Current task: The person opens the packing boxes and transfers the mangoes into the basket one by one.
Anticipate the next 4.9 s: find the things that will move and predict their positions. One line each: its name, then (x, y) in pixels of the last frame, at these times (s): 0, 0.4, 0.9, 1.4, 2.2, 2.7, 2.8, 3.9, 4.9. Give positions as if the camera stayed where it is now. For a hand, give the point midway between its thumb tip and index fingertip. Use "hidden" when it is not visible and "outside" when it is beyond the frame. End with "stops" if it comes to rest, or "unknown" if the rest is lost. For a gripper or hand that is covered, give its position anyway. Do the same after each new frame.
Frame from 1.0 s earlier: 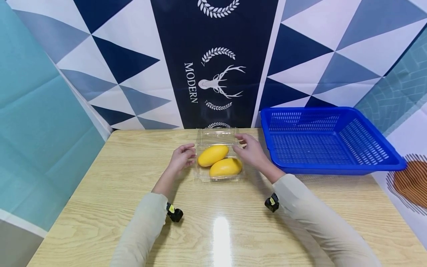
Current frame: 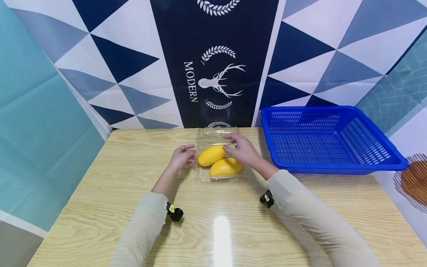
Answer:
right hand: (230, 142) (227, 143) (223, 146) (221, 147) (217, 152) stops

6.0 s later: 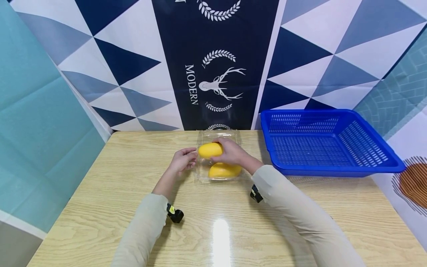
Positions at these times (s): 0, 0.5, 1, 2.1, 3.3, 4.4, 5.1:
yellow mango: (211, 150) (213, 148) (215, 146) (219, 145) (224, 140) (229, 138) (233, 136)
right hand: (218, 150) (219, 147) (222, 144) (225, 141) (232, 135) (238, 132) (242, 129)

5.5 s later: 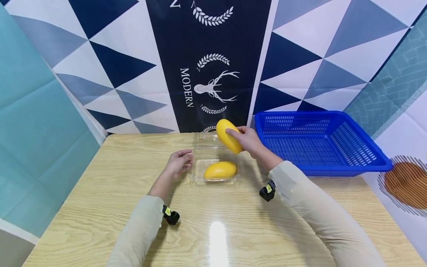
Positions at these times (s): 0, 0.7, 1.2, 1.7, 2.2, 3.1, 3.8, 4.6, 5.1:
yellow mango: (230, 136) (233, 134) (237, 133) (240, 133) (243, 132) (247, 131) (251, 130) (257, 129) (260, 129)
right hand: (238, 130) (241, 128) (245, 128) (249, 127) (252, 126) (256, 124) (260, 123) (265, 122) (270, 122)

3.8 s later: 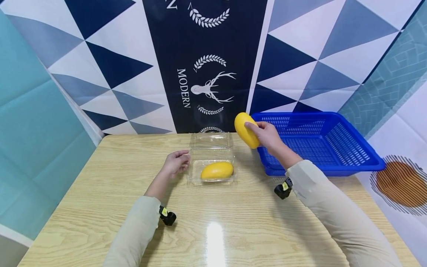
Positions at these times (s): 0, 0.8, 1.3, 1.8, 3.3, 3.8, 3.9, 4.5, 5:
yellow mango: (248, 131) (253, 129) (256, 129) (260, 129) (269, 131) (273, 131) (274, 132) (277, 133) (279, 133)
right hand: (256, 123) (261, 122) (266, 122) (269, 122) (280, 125) (284, 125) (285, 125) (289, 126) (290, 127)

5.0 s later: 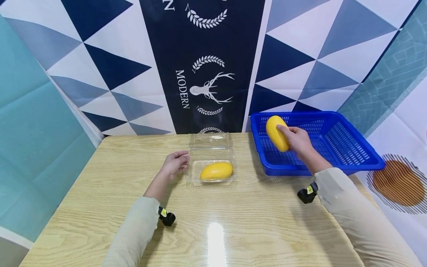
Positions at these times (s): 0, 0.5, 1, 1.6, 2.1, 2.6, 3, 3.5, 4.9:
yellow mango: (278, 133) (280, 134) (282, 134) (285, 134) (287, 135) (290, 135) (293, 136) (296, 136) (303, 139)
right hand: (289, 127) (291, 127) (292, 127) (295, 128) (298, 129) (301, 129) (303, 129) (306, 130) (312, 133)

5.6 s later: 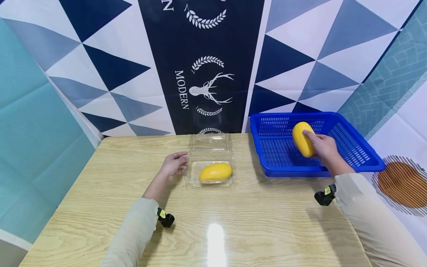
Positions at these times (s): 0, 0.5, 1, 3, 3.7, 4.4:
yellow mango: (305, 139) (306, 139) (308, 140) (304, 145) (304, 151) (302, 153)
right hand: (315, 134) (316, 134) (318, 134) (314, 139) (315, 144) (313, 147)

